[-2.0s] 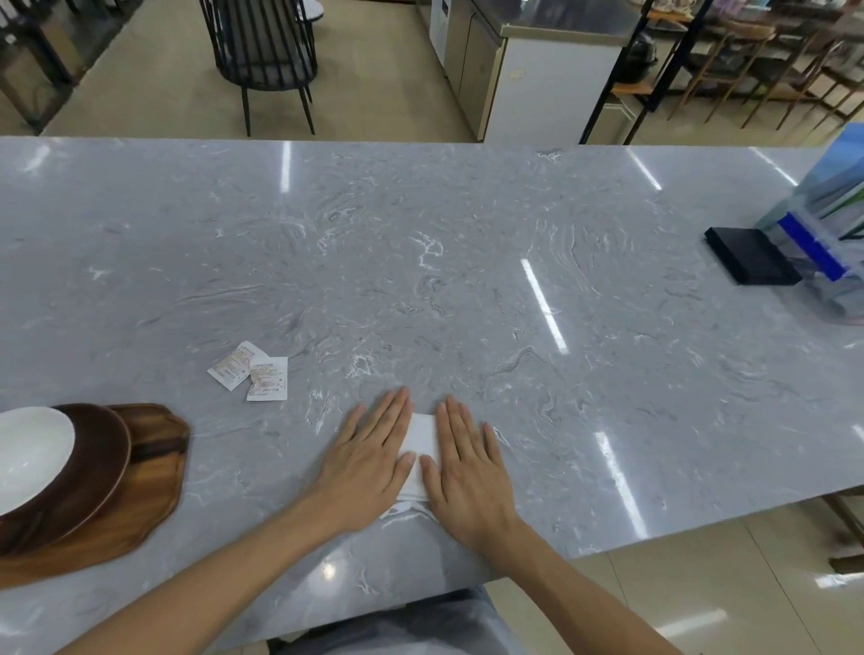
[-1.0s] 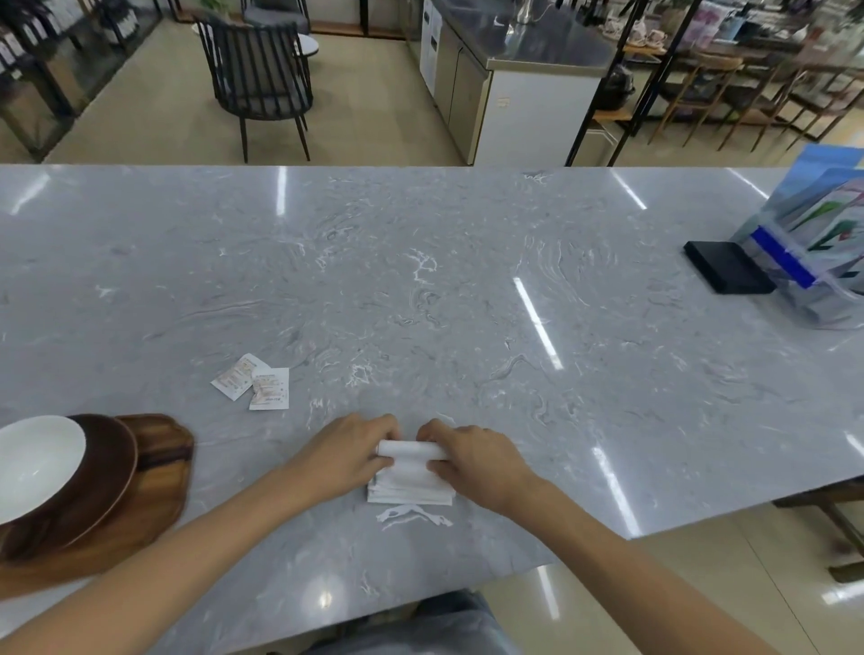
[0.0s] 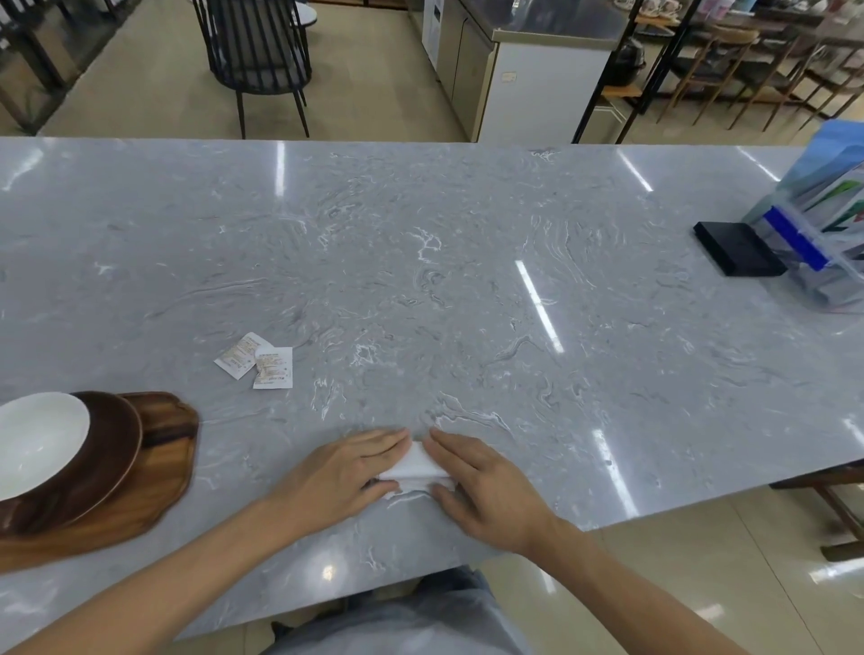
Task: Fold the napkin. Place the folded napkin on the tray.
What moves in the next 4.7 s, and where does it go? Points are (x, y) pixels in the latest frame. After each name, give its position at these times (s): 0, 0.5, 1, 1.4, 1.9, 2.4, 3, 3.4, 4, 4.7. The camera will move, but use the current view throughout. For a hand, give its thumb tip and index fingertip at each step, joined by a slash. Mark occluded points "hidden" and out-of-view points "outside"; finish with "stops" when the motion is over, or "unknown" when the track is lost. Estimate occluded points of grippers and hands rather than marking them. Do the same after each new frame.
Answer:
white paper napkin: (414, 465) (407, 473) (411, 472) (418, 477) (400, 487) (276, 604) outside outside outside outside
left hand: (393, 494)/(406, 440) (389, 493)/(403, 449) (401, 481)/(412, 455) (399, 498)/(405, 478) (377, 500)/(394, 477) (262, 631)/(297, 560) outside outside outside outside
right hand: (437, 487)/(430, 442) (439, 494)/(426, 457) (439, 496)/(429, 454) (431, 487)/(433, 452) (429, 505)/(437, 457) (322, 589)/(363, 518) outside outside outside outside

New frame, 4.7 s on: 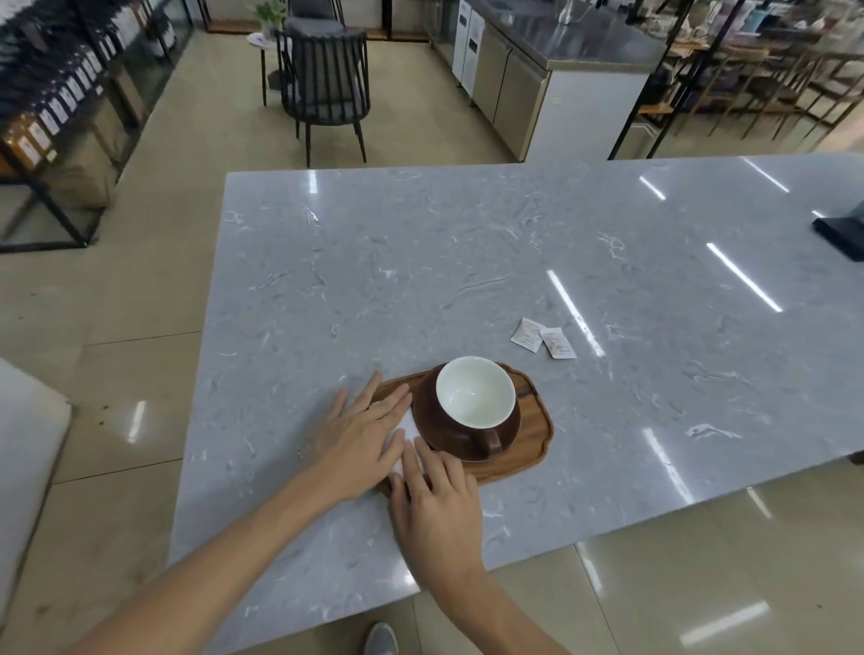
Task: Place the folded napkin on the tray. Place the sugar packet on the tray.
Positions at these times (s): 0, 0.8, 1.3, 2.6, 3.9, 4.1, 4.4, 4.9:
white and orange sugar packet: (558, 343) (558, 343) (557, 341) (553, 341) (541, 374) (540, 380) (533, 378) (536, 356)
white and orange sugar packet: (528, 335) (528, 335) (528, 335) (528, 335) (528, 335) (526, 336) (548, 328) (592, 314)
left hand: (400, 429)/(407, 390) (393, 394)/(405, 355) (494, 324)/(502, 287) (587, 329)/(592, 326) (572, 351)/(571, 344) (569, 359)/(568, 351) (562, 356)/(564, 351) (562, 340)/(575, 325)
right hand: (398, 478)/(409, 450) (465, 439)/(456, 417) (574, 348)/(569, 335) (590, 304)/(589, 312) (550, 341)/(538, 323) (538, 351)/(530, 327) (555, 326)/(542, 320) (602, 317)/(595, 285)

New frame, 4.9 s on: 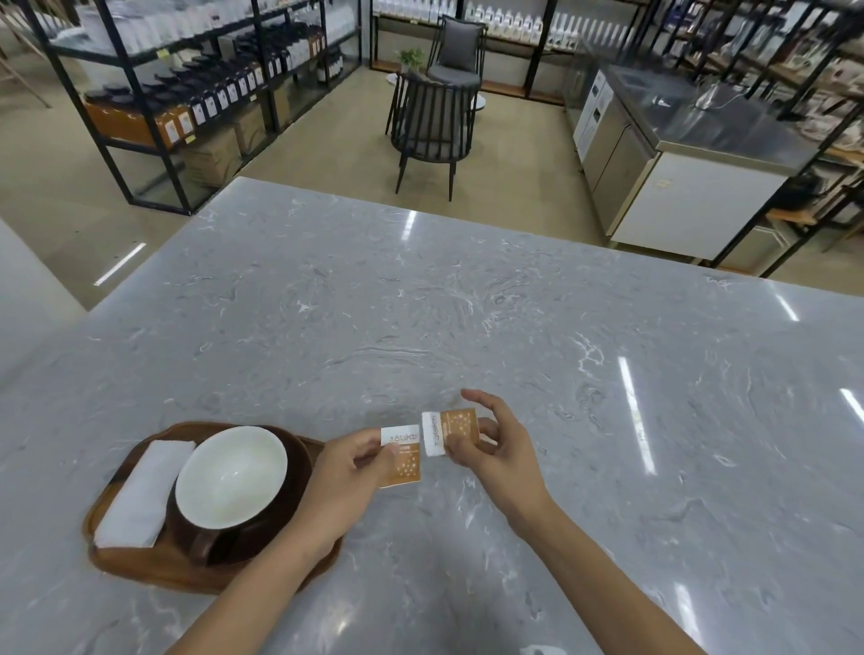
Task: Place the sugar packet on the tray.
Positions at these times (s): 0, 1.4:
white and orange sugar packet: (400, 455) (332, 537)
white and orange sugar packet: (450, 431) (343, 520)
left hand: (393, 450)/(410, 437) (326, 586)/(328, 549)
right hand: (453, 440)/(460, 396) (338, 519)/(348, 506)

